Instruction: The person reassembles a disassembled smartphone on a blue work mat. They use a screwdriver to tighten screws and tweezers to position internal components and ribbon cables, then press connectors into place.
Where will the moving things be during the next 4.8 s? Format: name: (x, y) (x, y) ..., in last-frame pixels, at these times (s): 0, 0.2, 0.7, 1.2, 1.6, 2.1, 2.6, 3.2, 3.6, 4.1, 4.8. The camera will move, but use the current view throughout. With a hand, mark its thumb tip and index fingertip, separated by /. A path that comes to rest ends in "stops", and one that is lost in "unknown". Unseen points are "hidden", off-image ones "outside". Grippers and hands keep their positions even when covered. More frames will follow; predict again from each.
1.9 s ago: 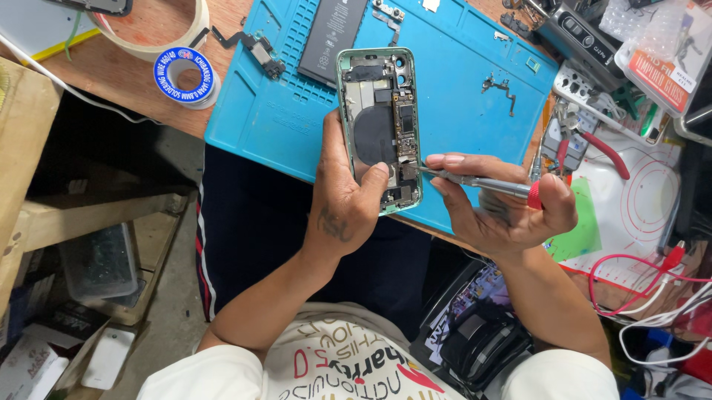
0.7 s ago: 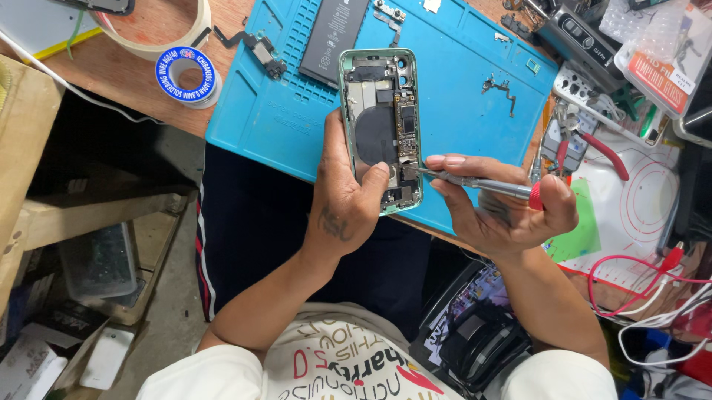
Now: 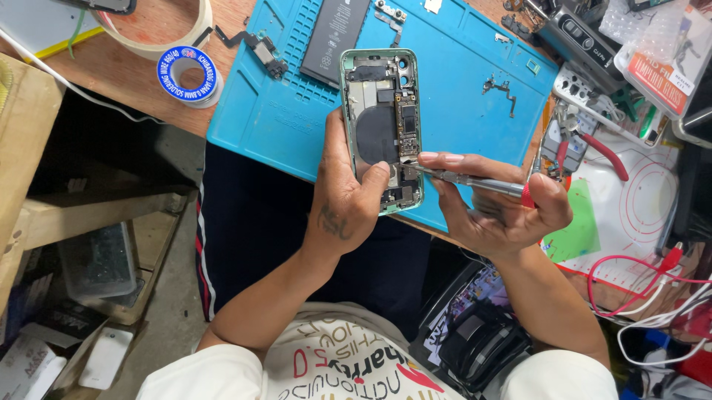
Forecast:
silver screwdriver with red cap: (476, 181) (476, 181) (485, 185) (494, 174) (497, 152) (495, 143) (497, 144) (493, 153) (495, 155) (494, 153) (467, 170)
right hand: (437, 185)/(535, 179) (437, 186)/(532, 180) (442, 186)/(529, 181) (443, 180)/(562, 163) (449, 165)/(561, 128) (449, 156)/(550, 115) (450, 157)/(550, 122) (445, 163)/(551, 129) (446, 165)/(552, 133) (447, 164)/(553, 129) (446, 175)/(511, 151)

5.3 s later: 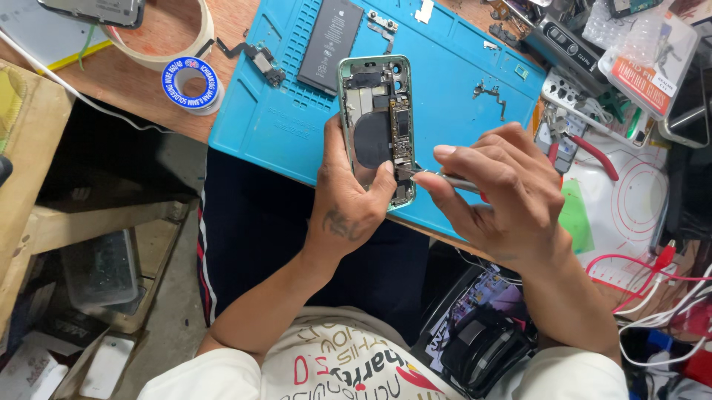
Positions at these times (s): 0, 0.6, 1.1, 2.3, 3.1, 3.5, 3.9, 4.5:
silver screwdriver with red cap: (458, 183) (451, 180) (456, 186) (466, 176) (452, 152) (508, 162) (486, 169) (487, 171)
right hand: (414, 177)/(450, 150) (429, 172)/(455, 155) (421, 172)/(446, 161) (436, 184)/(502, 132) (434, 148)/(431, 152) (501, 166)/(504, 157) (454, 167)/(478, 157) (455, 168)/(479, 159)

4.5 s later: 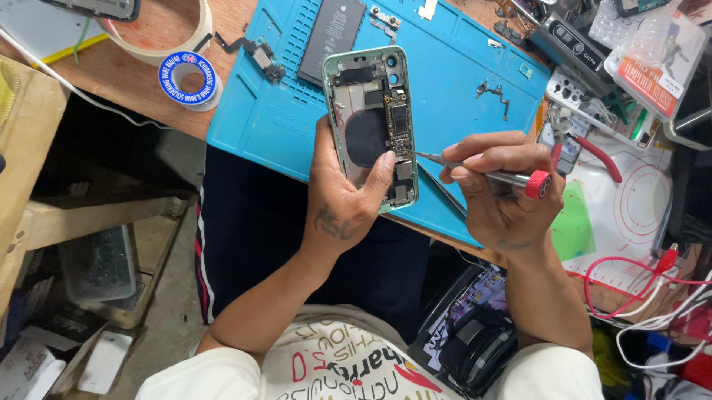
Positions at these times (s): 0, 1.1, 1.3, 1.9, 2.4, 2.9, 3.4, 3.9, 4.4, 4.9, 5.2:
opened green smartphone housing: (373, 128) (374, 129) (369, 130) (374, 131) (385, 131) (381, 131) (375, 132) (383, 137) (388, 140) (394, 142) (396, 142)
silver screwdriver with red cap: (489, 171) (489, 169) (609, 137) (527, 123) (478, 149) (472, 145) (469, 146) (512, 140) stops
left hand: (390, 157)/(366, 116) (393, 156)/(370, 114) (391, 157)/(369, 114) (395, 157)/(372, 116) (402, 158)/(382, 115) (397, 172)/(374, 115) (395, 168)/(370, 127) (406, 173)/(392, 134) (408, 175)/(395, 139) (406, 180)/(394, 135) (409, 181)/(395, 138)
right hand: (457, 168)/(482, 159) (460, 167)/(484, 156) (560, 136)/(580, 117) (507, 138)/(525, 121) (456, 160)/(483, 147) (454, 153)/(478, 141) (452, 154)/(478, 141) (478, 138)/(494, 114) (421, 180)/(420, 158) stops

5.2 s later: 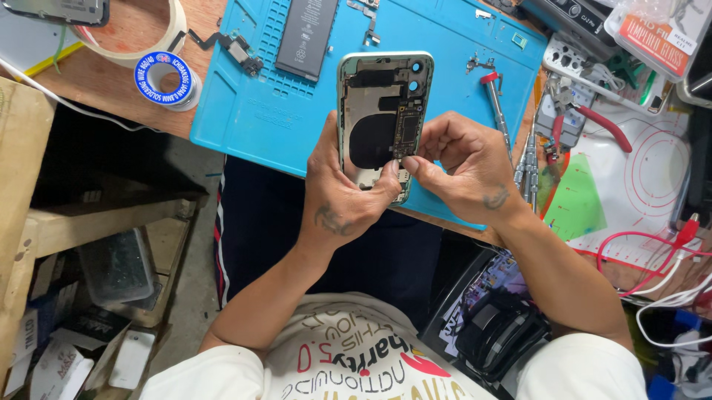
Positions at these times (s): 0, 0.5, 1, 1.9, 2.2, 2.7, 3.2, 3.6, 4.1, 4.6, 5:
left hand: (397, 167)/(378, 124) (394, 167)/(378, 121) (399, 164)/(381, 124) (391, 167)/(376, 121) (395, 166)/(379, 124) (398, 166)/(382, 124) (394, 169)/(381, 120) (388, 177)/(373, 128) stops

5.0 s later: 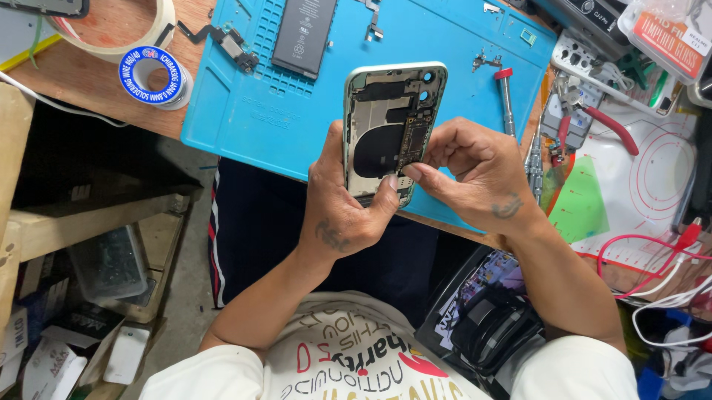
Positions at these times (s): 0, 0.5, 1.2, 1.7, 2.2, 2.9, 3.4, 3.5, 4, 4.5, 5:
left hand: (392, 181)/(378, 133) (400, 177)/(379, 130) (402, 175)/(383, 132) (405, 176)/(383, 134) (394, 179)/(378, 120) (384, 177)/(375, 118) (375, 188)/(373, 96) (374, 189)/(372, 101) (379, 191)/(372, 108) (387, 175)/(376, 110) (410, 164)/(393, 115)
right hand: (412, 174)/(422, 157) (412, 174)/(416, 152) (416, 173)/(414, 149) (417, 176)/(416, 153) (421, 177)/(416, 150) (420, 164)/(434, 115) (415, 166)/(432, 110) (413, 166)/(432, 110) (413, 168)/(431, 114) (435, 155)/(439, 113) (440, 158)/(443, 112)

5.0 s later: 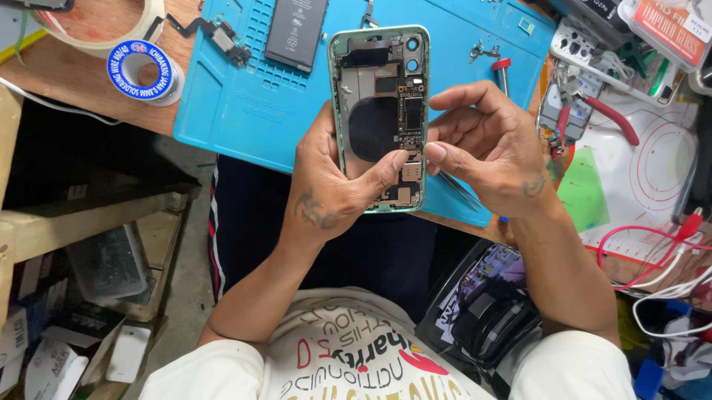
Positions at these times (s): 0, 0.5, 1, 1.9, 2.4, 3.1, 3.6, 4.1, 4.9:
opened green smartphone housing: (380, 120) (377, 122) (380, 124) (384, 126) (386, 126) (381, 113) (402, 79) (403, 58) (403, 63)
left hand: (405, 156)/(387, 107) (405, 158)/(375, 108) (386, 164)/(369, 99) (372, 166)/(374, 96) (375, 167)/(370, 93) (409, 145)/(395, 101) (434, 113)/(412, 65) (429, 89)/(409, 48) (431, 94)/(408, 52)
right hand: (435, 150)/(438, 103) (431, 152)/(434, 105) (422, 155)/(431, 100) (416, 157)/(412, 117) (412, 158)/(412, 122) (538, 75)/(538, 57) (543, 95)/(548, 81) (569, 134)/(568, 123) (536, 211)/(553, 202)

